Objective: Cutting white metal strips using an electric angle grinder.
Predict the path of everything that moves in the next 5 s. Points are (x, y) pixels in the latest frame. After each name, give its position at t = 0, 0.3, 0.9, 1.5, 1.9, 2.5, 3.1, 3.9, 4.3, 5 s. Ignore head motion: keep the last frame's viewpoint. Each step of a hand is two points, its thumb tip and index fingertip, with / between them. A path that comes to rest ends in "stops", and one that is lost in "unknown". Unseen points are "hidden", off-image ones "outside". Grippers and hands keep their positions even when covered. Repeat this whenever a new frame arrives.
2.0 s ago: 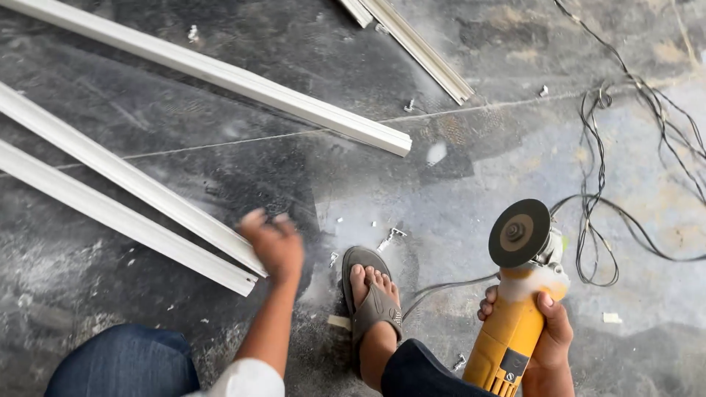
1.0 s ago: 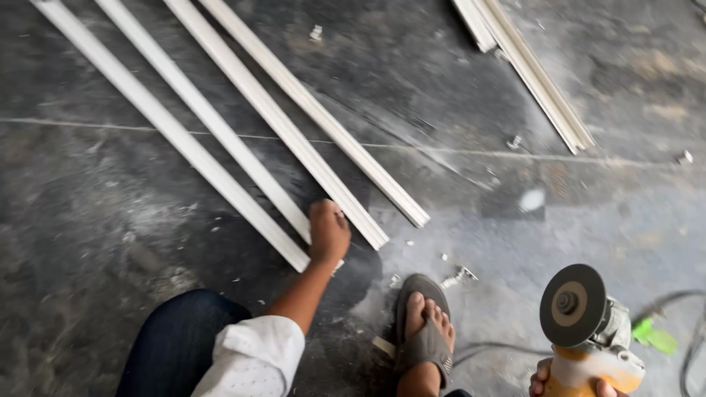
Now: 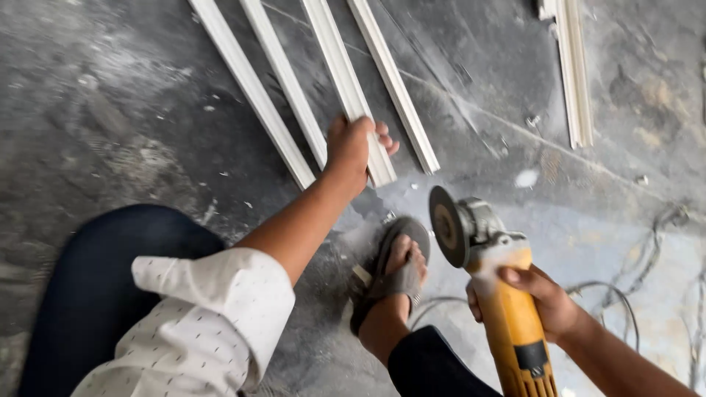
yellow angle grinder: (499, 285) (474, 283) (467, 281) (467, 275) (465, 274) stops
white metal strip: (349, 90) (341, 92) (353, 107) (351, 106) (351, 104) stops
left hand: (373, 123)/(372, 120) (376, 114)/(379, 123) (379, 119)/(378, 139) stops
right hand: (510, 273)/(474, 271) (473, 276)/(446, 272) (463, 263)/(440, 272) (462, 256)/(441, 270) (459, 251)/(441, 268) (459, 248)/(438, 266) (457, 246)/(438, 263) (456, 244)/(436, 265) stops

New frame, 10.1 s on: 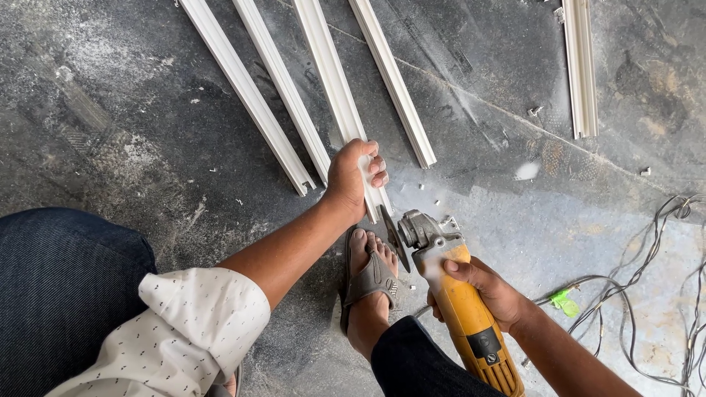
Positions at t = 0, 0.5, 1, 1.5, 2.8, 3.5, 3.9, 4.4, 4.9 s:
yellow angle grinder: (455, 290) (456, 290) (456, 288) (453, 289) (454, 288) (497, 315) (521, 311) (513, 305) (481, 292)
white metal strip: (344, 109) (344, 109) (345, 110) (345, 111) (346, 111) (313, 93) (331, 90) stops
white metal strip: (393, 83) (393, 83) (393, 83) (393, 83) (393, 83) (393, 83) (397, 77) (373, 93) (364, 99)
left hand: (371, 144)/(369, 155) (371, 145)/(370, 155) (372, 145)/(369, 154) (372, 145)/(369, 154) (372, 145)/(369, 154) (339, 124)/(320, 127) (443, 142)/(415, 128) (388, 150)/(356, 120) (396, 140)/(395, 135)
right hand: (449, 262)/(429, 280) (452, 258)/(430, 282) (451, 258)/(431, 280) (446, 262)/(428, 282) (447, 260)/(429, 281) (506, 288)/(466, 296) (544, 297)/(495, 295) (523, 294)/(485, 294) (483, 286)/(455, 282)

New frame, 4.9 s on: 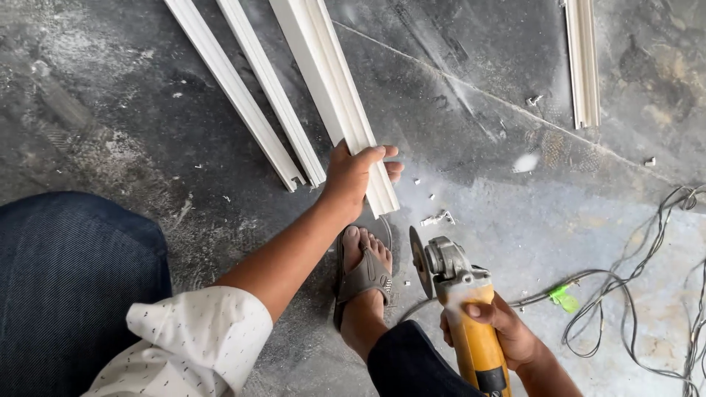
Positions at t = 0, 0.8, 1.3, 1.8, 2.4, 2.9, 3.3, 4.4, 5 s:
yellow angle grinder: (469, 311) (447, 301) (443, 302) stops
white metal strip: (344, 107) (332, 115) (331, 118) (333, 118) (334, 118) (333, 118) (334, 117) (334, 112) (334, 108)
left hand: (380, 150)/(380, 144) (366, 141)/(364, 148) (362, 148)/(361, 152) (363, 144)/(361, 148) (364, 145)/(361, 150) (363, 143)/(360, 148) stops
right hand: (471, 306)/(443, 297) (444, 285)/(423, 287) (441, 283)/(421, 291) (441, 278)/(420, 281) (440, 274)/(419, 283) (439, 274)/(418, 282) (438, 275)/(418, 283) (437, 274)/(415, 284) (439, 272)/(418, 289)

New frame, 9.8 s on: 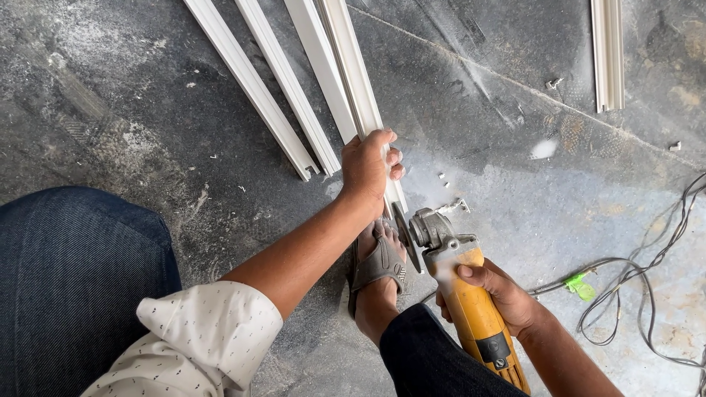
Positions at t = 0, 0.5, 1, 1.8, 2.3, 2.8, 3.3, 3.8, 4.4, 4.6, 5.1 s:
yellow angle grinder: (466, 290) (465, 290) (469, 288) (464, 288) (467, 287) (469, 286) (466, 287) (471, 287) (469, 286) (473, 285) (473, 311)
right hand: (463, 267)/(439, 279) (462, 268)/(438, 283) (468, 266)/(444, 279) (461, 266)/(439, 280) (464, 266)/(441, 279) (468, 265)/(444, 275) (463, 266)/(442, 281) (471, 265)/(447, 275) (466, 265)/(443, 278) (470, 264)/(446, 277) (479, 293)/(453, 294)

